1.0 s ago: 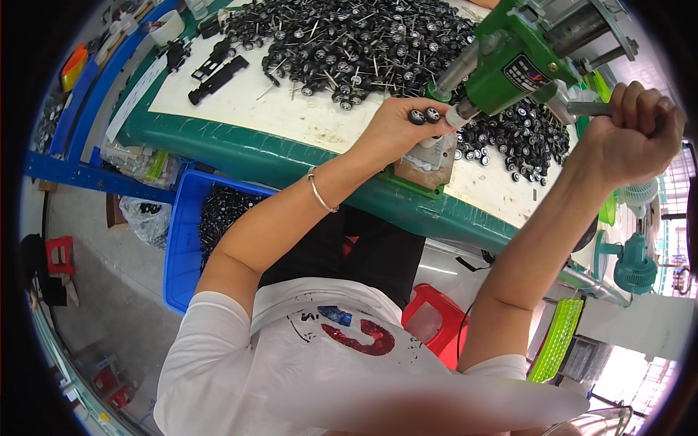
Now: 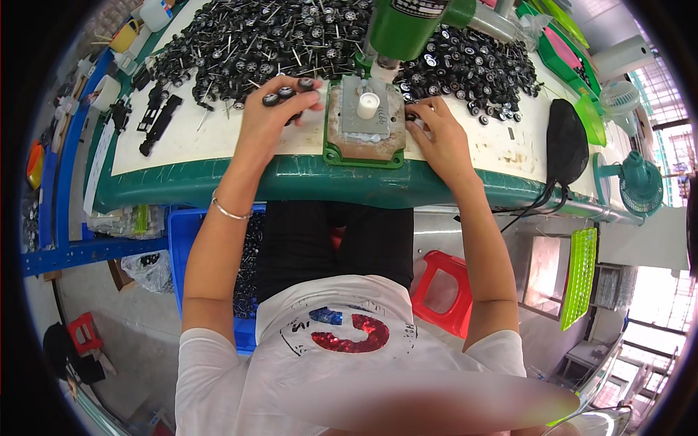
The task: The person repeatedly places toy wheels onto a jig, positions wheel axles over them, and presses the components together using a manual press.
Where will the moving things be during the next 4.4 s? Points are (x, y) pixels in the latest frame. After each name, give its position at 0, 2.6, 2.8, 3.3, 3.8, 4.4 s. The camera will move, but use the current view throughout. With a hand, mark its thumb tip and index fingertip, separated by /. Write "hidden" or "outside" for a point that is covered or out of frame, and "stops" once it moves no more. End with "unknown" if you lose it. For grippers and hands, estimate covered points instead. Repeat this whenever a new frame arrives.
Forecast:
bunch of black wheel axles: (287, 94) (353, 82) (355, 83) (278, 94) (284, 96) (293, 104)
black toy wheel: (411, 116) (371, 105) (371, 105) hidden hidden hidden
black toy wheel: hidden hidden hidden hidden (431, 114) (377, 97)
left hand: (310, 95)/(306, 91) (383, 94)/(377, 81) (386, 96)/(378, 83) (290, 99)/(287, 88) (292, 99)/(290, 87) (314, 106)/(316, 89)

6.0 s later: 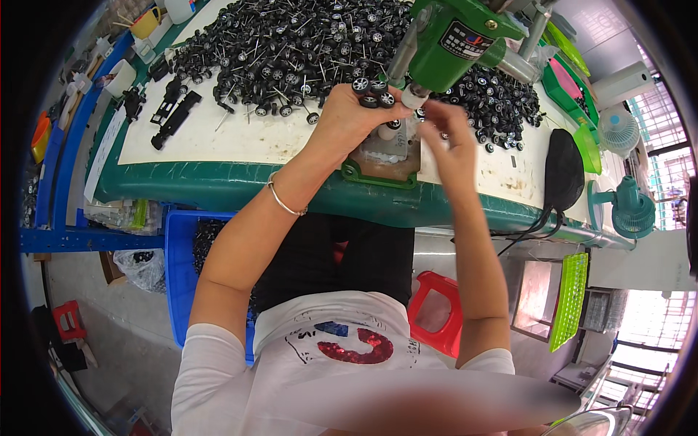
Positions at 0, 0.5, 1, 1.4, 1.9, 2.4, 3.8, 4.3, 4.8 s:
metal press lever: (537, 31) (533, 37) (541, 47) (551, 62) (546, 32) hidden (528, 38) (537, 50) (552, 77)
bunch of black wheel axles: (373, 94) (373, 93) (373, 98) (376, 104) (311, 109) (314, 119) (369, 94) stops
black toy wheel: hidden hidden hidden hidden hidden (453, 141) (391, 124) stops
left hand: (406, 110)/(401, 103) (407, 112)/(402, 103) (404, 116)/(399, 108) (404, 120)/(399, 112) (336, 112)/(327, 109) (323, 124)/(318, 112) (403, 111)/(392, 104) (405, 116)/(396, 108) (403, 118)/(393, 108)

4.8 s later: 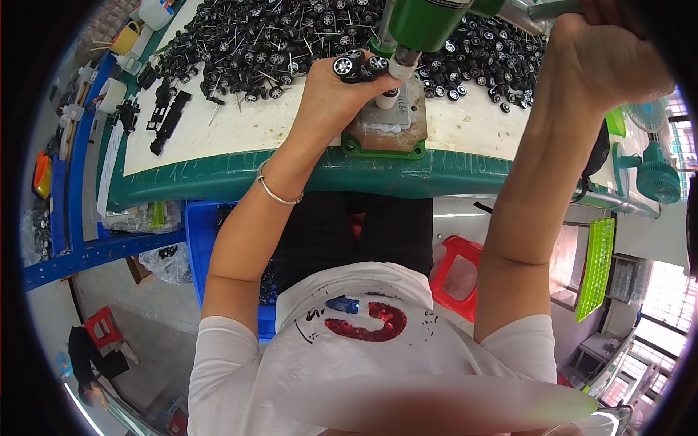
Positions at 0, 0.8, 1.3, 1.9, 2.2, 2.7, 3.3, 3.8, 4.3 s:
metal press lever: (554, 9) hidden outside stops
bunch of black wheel axles: (359, 68) (289, 117) hidden hidden hidden hidden hidden hidden hidden
bunch of black wheel axles: hidden hidden hidden hidden hidden hidden (270, 102) (322, 104) (343, 83)
black toy wheel: hidden hidden hidden hidden hidden hidden (454, 94) (388, 91) (394, 87)
left hand: (397, 85)/(386, 75) (312, 122)/(314, 119) (238, 214)/(235, 192) (306, 83)/(300, 69) (339, 71)/(342, 54) (250, 122)/(246, 112) (280, 108)/(276, 99) (325, 114)/(325, 101) (344, 97)/(345, 85)

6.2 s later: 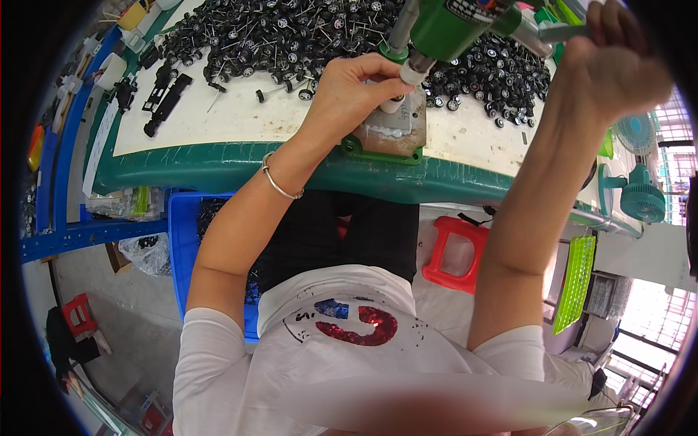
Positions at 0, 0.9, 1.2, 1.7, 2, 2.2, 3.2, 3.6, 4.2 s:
metal press lever: (564, 33) (553, 2) (552, 13) (552, 13) (552, 13) (552, 13) (552, 13) (552, 3) (570, 32)
bunch of black wheel axles: (397, 81) (265, 72) (249, 97) (302, 83) (305, 93) (301, 99) (374, 78) stops
black toy wheel: hidden hidden hidden (455, 92) (405, 90) (406, 93) (397, 96) stops
left hand: (410, 89)/(409, 78) (297, 70)/(290, 65) (271, 104)/(266, 92) (315, 95)/(320, 80) (317, 108)/(323, 89) (321, 100)/(324, 88) (409, 86)/(408, 81) stops

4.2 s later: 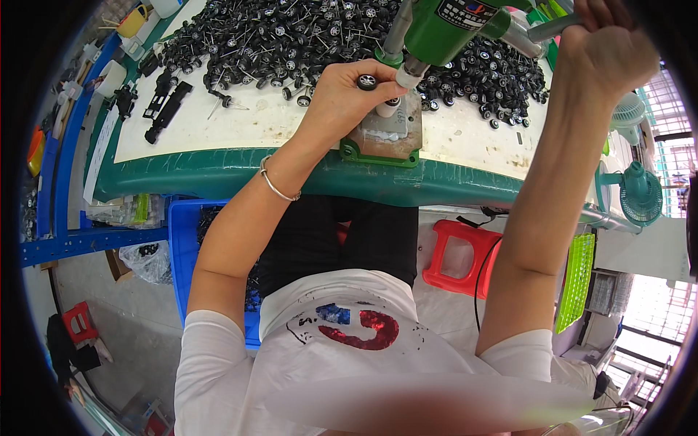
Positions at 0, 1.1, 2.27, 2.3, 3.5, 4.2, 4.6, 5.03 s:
metal press lever: (552, 28) (528, 9) (528, 9) (528, 9) (527, 2) (551, 24) (551, 31) outside
bunch of black wheel axles: (368, 82) (220, 106) (305, 88) (310, 86) (369, 74) (372, 78) (373, 82) (322, 74)
left hand: (401, 90)/(400, 82) (243, 95)/(233, 93) (328, 92)/(328, 85) (334, 90)/(334, 84) (401, 88)/(401, 75) (400, 92)/(400, 79) (400, 94)/(399, 75) (350, 74)/(349, 58)

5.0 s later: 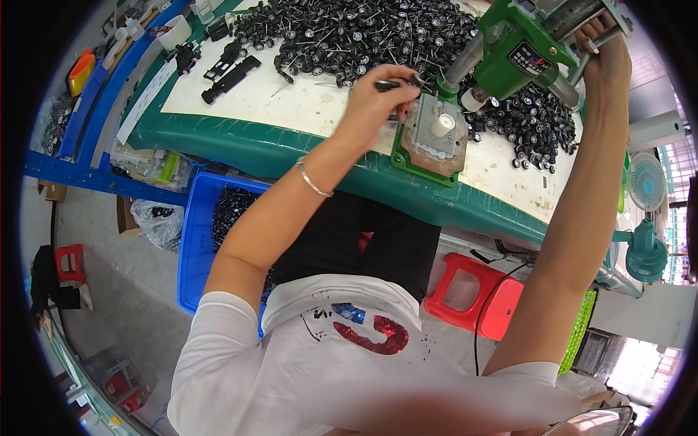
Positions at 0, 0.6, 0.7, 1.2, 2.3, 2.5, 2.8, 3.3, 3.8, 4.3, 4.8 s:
metal press lever: (589, 52) (579, 59) (577, 60) (569, 66) (574, 59) (573, 65) (572, 70) (585, 82) (584, 91) (595, 57) (566, 70)
bunch of black wheel axles: (393, 85) (313, 79) (314, 79) (356, 93) (433, 99) (431, 94) (431, 94) (433, 99) (434, 103) (324, 79) (276, 83)
black toy wheel: hidden (517, 157) (518, 158) (513, 142) (447, 121) (447, 121) (447, 121) (447, 121) hidden hidden hidden
left hand: (417, 91)/(418, 78) (323, 88)/(318, 77) (325, 85)/(321, 79) (372, 83)/(376, 83) (457, 116)/(454, 108) (455, 114)/(456, 103) (456, 112)/(457, 103) (454, 119)/(454, 107) (455, 119)/(451, 107) (352, 75)/(340, 77) (297, 88)/(294, 87)
right hand: (609, 15)/(583, 0) (506, 150)/(510, 144) (505, 154)/(511, 146) (510, 149)/(512, 141) (603, 46)/(587, 37) (605, 11)/(591, 2) (601, 9)/outside unknown

